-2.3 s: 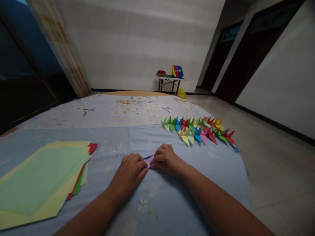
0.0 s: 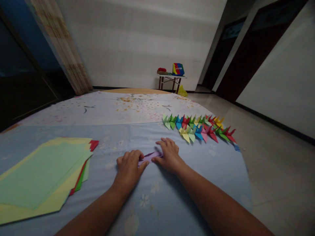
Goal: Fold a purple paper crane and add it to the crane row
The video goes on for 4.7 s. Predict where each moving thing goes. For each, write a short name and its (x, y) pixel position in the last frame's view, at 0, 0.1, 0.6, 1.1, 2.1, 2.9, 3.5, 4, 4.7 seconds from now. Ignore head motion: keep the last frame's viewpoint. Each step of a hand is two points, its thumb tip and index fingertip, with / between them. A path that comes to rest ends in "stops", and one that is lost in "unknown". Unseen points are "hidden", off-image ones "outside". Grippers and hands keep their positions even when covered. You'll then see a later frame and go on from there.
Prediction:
purple folded origami paper: (149, 158) (149, 158) (149, 158) (151, 159) (151, 156) (149, 149) (147, 149) (144, 148) (144, 146)
left hand: (146, 162)/(144, 160) (146, 162)/(144, 160) (146, 161)/(145, 154) (148, 162)/(150, 157) (150, 153)/(152, 158) (150, 151)/(148, 151) (148, 152)/(147, 155) stops
right hand: (154, 160)/(156, 143) (157, 159)/(159, 143) (154, 160)/(157, 143) (154, 160)/(153, 151) (156, 154)/(154, 146) (153, 150)/(153, 150) (152, 150)/(152, 151) (149, 152)/(148, 152) (147, 154)/(147, 154)

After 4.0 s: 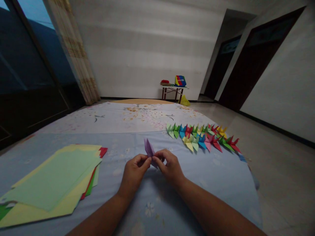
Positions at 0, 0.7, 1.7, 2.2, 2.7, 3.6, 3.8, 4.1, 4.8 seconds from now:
purple folded origami paper: (150, 155) (150, 153) (151, 152) (151, 151) (154, 153) stops
left hand: (153, 159)/(152, 162) (152, 158)/(151, 163) (154, 161)/(154, 159) (153, 159)/(154, 159) (155, 161)/(156, 162) (154, 154)/(153, 156) (155, 157)/(153, 157) (153, 159)/(153, 158) (156, 163)/(157, 157)
right hand: (154, 159)/(154, 159) (153, 161)/(153, 161) (155, 160)/(154, 156) (156, 159)/(154, 157) (159, 156)/(157, 156) (159, 153)/(157, 157) (159, 154)/(156, 158) (156, 155)/(155, 159) (155, 158)/(157, 157)

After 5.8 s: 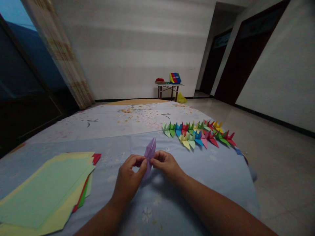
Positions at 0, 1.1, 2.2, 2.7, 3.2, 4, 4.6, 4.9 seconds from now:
purple folded origami paper: (150, 157) (150, 162) (154, 170) stops
left hand: (147, 160)/(147, 162) (149, 160)/(151, 160) (150, 174)/(155, 170) (151, 177)/(157, 170) (155, 179)/(158, 171) (150, 175)/(156, 167) (153, 179)/(157, 170) (154, 179)/(158, 172)
right hand: (150, 161)/(153, 160) (152, 160)/(153, 160) (154, 166)/(159, 161) (155, 168)/(152, 165) (158, 164)/(154, 160) (155, 166)/(158, 171) (152, 167)/(158, 168) (153, 176)/(151, 163)

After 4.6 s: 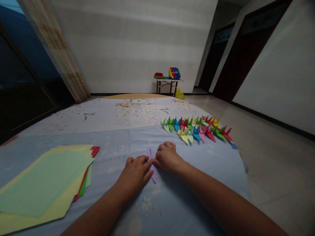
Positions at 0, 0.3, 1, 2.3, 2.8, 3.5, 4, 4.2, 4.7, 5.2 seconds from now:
right hand: (151, 160)/(157, 161) (153, 168)/(150, 156) (149, 170)/(149, 155) (148, 170)/(149, 153) (149, 169)/(150, 150) (152, 167)/(151, 148) (148, 160)/(148, 152) (147, 155)/(148, 149) (154, 163)/(151, 154) (151, 175)/(151, 154)

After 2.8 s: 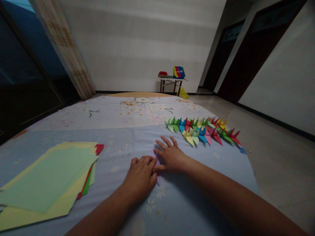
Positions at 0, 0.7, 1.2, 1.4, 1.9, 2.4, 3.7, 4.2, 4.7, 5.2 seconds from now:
left hand: (156, 173)/(160, 163) (156, 174)/(160, 164) (155, 174)/(157, 165) (156, 173)/(158, 163) (151, 171)/(156, 162) (152, 169)/(157, 162) (154, 170)/(159, 161) (151, 166)/(155, 156) (150, 167)/(155, 162) (156, 172)/(157, 167)
right hand: (153, 170)/(154, 150) (156, 168)/(155, 148) (153, 160)/(152, 152) (151, 155)/(151, 148) (158, 164)/(155, 154) (155, 175)/(155, 154) (157, 168)/(156, 155) (161, 158)/(158, 152) (158, 165)/(154, 161) (159, 163)/(159, 162)

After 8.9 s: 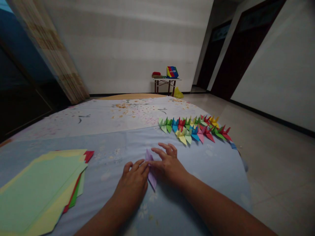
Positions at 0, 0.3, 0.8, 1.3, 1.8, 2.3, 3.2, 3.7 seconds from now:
purple folded origami paper: (151, 168) (151, 169) (151, 169) (151, 170) (152, 169) (150, 169) (150, 169) (144, 156)
left hand: (145, 178)/(152, 169) (146, 178)/(152, 167) (145, 179)/(154, 167) (144, 178)/(153, 167) (145, 178)/(153, 169) (144, 169)/(149, 164) (144, 175)/(150, 169) (143, 162)/(143, 158)
right hand: (153, 167)/(148, 165) (155, 172)/(151, 169) (154, 166)/(150, 160) (153, 163)/(149, 155) (154, 152)/(154, 151) (152, 162)/(157, 161) (152, 161)/(155, 162) (148, 162)/(146, 155)

